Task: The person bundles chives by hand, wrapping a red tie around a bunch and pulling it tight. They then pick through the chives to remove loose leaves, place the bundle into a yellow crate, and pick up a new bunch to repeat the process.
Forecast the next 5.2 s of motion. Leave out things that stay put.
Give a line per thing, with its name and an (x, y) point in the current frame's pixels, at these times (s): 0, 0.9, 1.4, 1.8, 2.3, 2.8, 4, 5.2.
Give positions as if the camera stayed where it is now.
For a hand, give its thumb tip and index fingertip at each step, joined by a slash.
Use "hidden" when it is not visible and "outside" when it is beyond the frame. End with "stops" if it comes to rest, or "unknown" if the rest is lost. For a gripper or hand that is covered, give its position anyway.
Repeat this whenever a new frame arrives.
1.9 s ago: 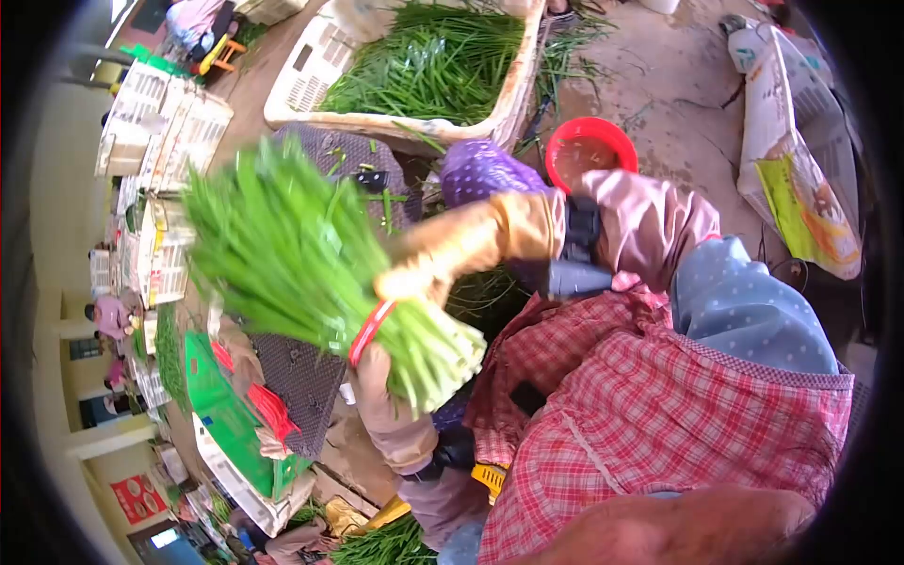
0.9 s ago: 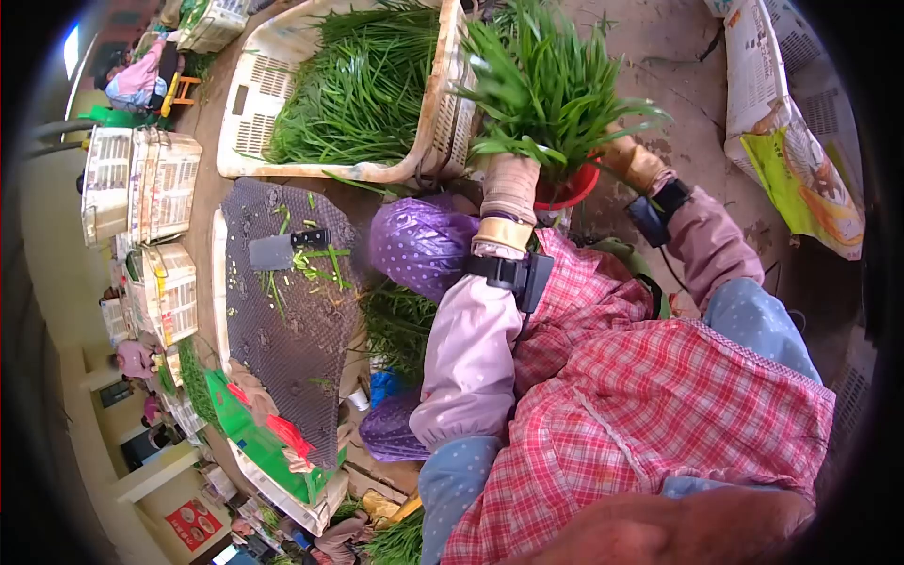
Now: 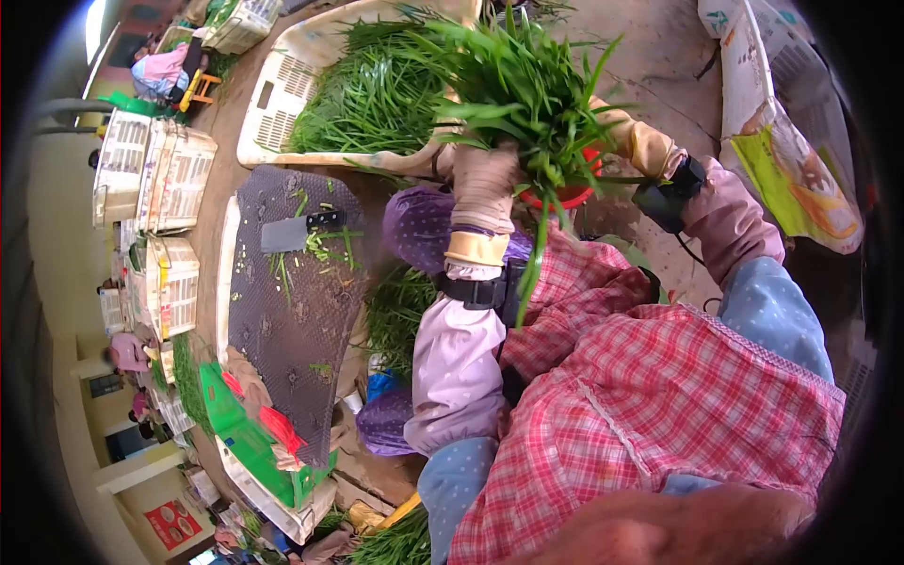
chive bundle with red tie: (530, 110) (242, 152) (273, 352) (302, 340) (308, 349) (309, 345) (336, 334) (331, 328)
left hand: (516, 129)/(510, 116) (193, 298)/(184, 276) (319, 384)/(330, 349) (389, 349)/(358, 353) (334, 364)/(318, 353) (358, 354)/(334, 350) (377, 355)/(355, 349) (384, 340)/(357, 340)
right hand: (580, 115)/(562, 108) (332, 73)/(273, 46) (278, 301)/(235, 306) (339, 373)/(321, 306) (351, 362)/(334, 339) (339, 348)/(327, 318) (368, 316)/(373, 296) (314, 367)/(312, 371)

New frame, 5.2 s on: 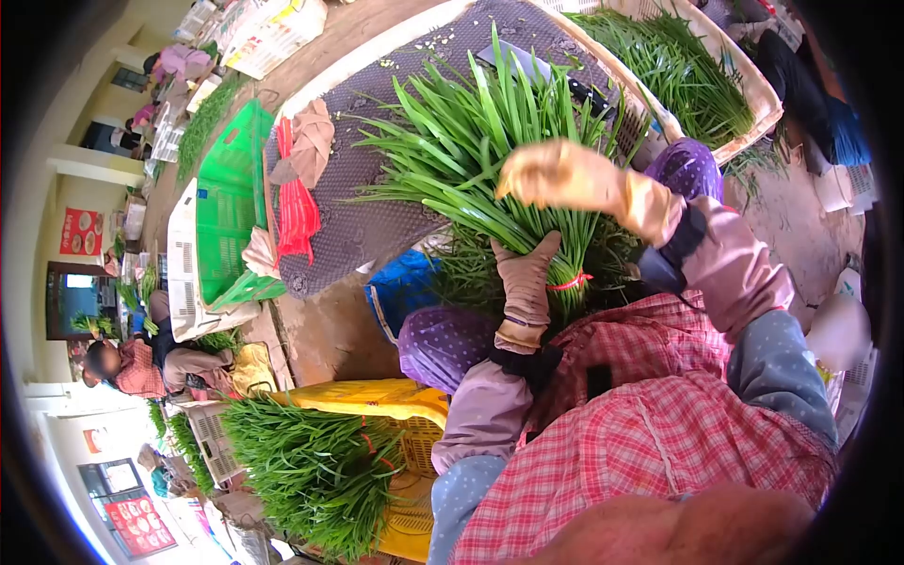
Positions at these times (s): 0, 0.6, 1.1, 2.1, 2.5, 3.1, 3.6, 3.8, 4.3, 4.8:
left hand: (556, 238)/(514, 211) (557, 235)/(520, 213) (550, 235)/(517, 216) (555, 233)/(520, 212) (553, 229)/(521, 211) (552, 228)/(520, 210) (535, 226)/(515, 208) (551, 226)/(521, 208) (527, 217)/(520, 202) (556, 228)/(517, 204)
right hand: (521, 191)/(508, 193) (504, 196)/(476, 162) (507, 209)/(481, 186) (479, 205)/(447, 182) (425, 137)/(424, 158) (456, 193)/(455, 180) (419, 178)/(416, 169) (413, 164)/(418, 169) (397, 174)/(394, 171) (408, 181)/(406, 165)

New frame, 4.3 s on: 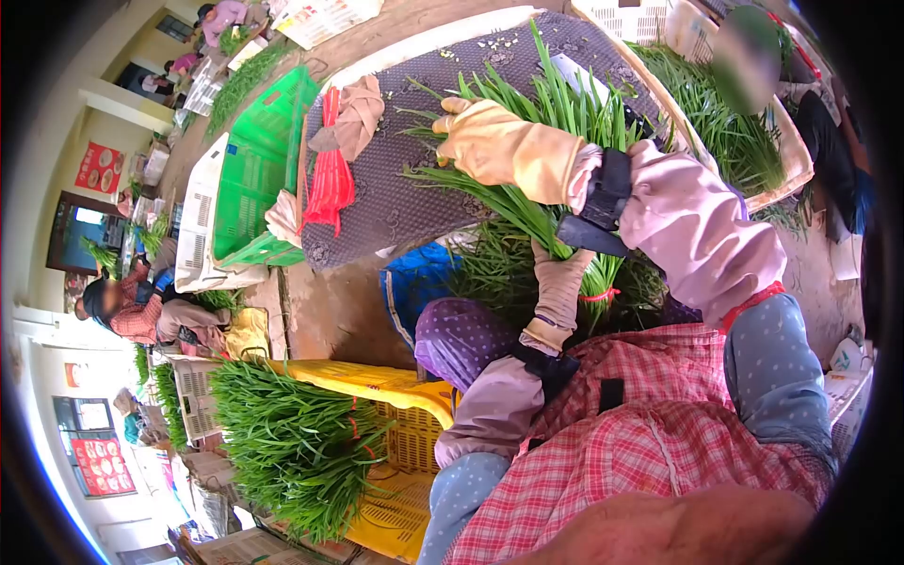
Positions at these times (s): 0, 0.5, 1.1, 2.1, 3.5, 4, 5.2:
chive bundle with red tie: (544, 184) (544, 187) (560, 187) (559, 184) (582, 189) (545, 175) (552, 193)
left hand: (565, 228)/(558, 213) (588, 245)/(555, 214) (576, 246)/(564, 222) (570, 240)/(561, 220) (587, 250)/(586, 233) (559, 240)/(560, 221) (556, 228)/(559, 219)
right hand: (451, 161)/(448, 157) (465, 168)/(464, 152) (591, 100)/(594, 79) (604, 215)/(623, 160) (583, 88)/(579, 94) (569, 223)/(559, 211) (566, 209)/(568, 195)

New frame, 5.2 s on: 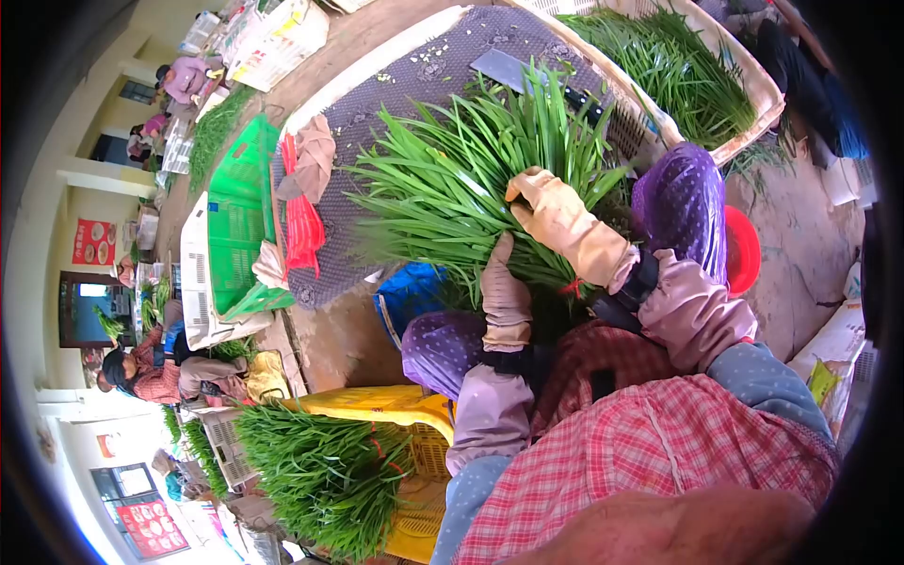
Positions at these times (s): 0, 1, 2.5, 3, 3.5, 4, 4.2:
chive bundle with red tie: (497, 198) (491, 198) (479, 200) stops
right hand: (516, 209)/(514, 196) (511, 200)/(500, 182) (596, 255)/(594, 221) (509, 139)/(491, 128) (495, 141)/(487, 135) (519, 150)/(499, 131) (507, 156)/(491, 141)

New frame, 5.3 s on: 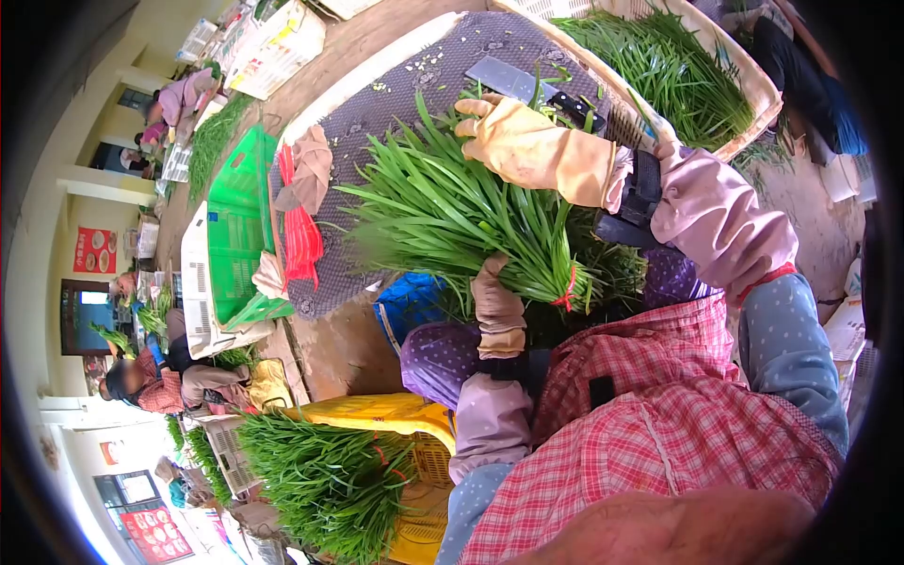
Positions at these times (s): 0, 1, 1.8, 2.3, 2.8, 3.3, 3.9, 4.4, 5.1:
chive bundle with red tie: (477, 215) (480, 215) (481, 216) (455, 228) (501, 194) (467, 207) (470, 197) (478, 213) (474, 206)
left hand: (504, 256)/(500, 234) (507, 255)/(506, 236) (520, 254)/(520, 236) (454, 256)/(453, 230) (494, 266)/(505, 226) (500, 251)/(494, 229) (501, 254)/(503, 235) (495, 245)/(491, 229) (498, 246)/(493, 228)
right hand: (474, 156)/(470, 150) (481, 147)/(469, 147) (439, 163)/(438, 157) (578, 218)/(573, 157) (533, 203)/(519, 172) (517, 226)/(526, 202) (511, 271)/(504, 272) (511, 205)/(501, 189) (505, 191)/(474, 158)

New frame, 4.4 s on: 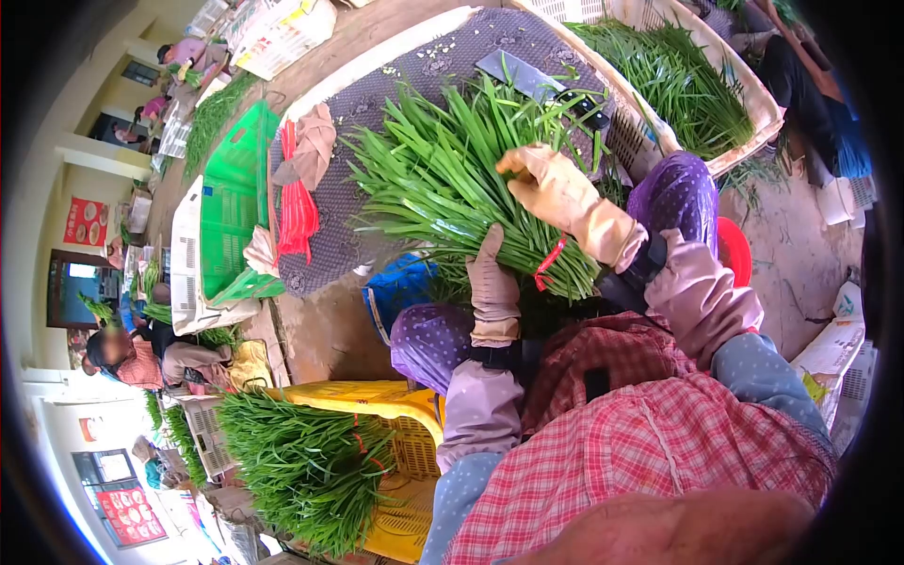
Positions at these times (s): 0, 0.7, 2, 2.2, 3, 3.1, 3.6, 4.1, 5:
right hand: (515, 188)/(505, 172) (509, 175)/(481, 140) (486, 60)/(479, 66) (476, 172)/(455, 162) (449, 91)/(439, 93) (498, 168)/(477, 171) (528, 190)/(526, 153) (510, 180)/(514, 165) (522, 212)/(533, 154)

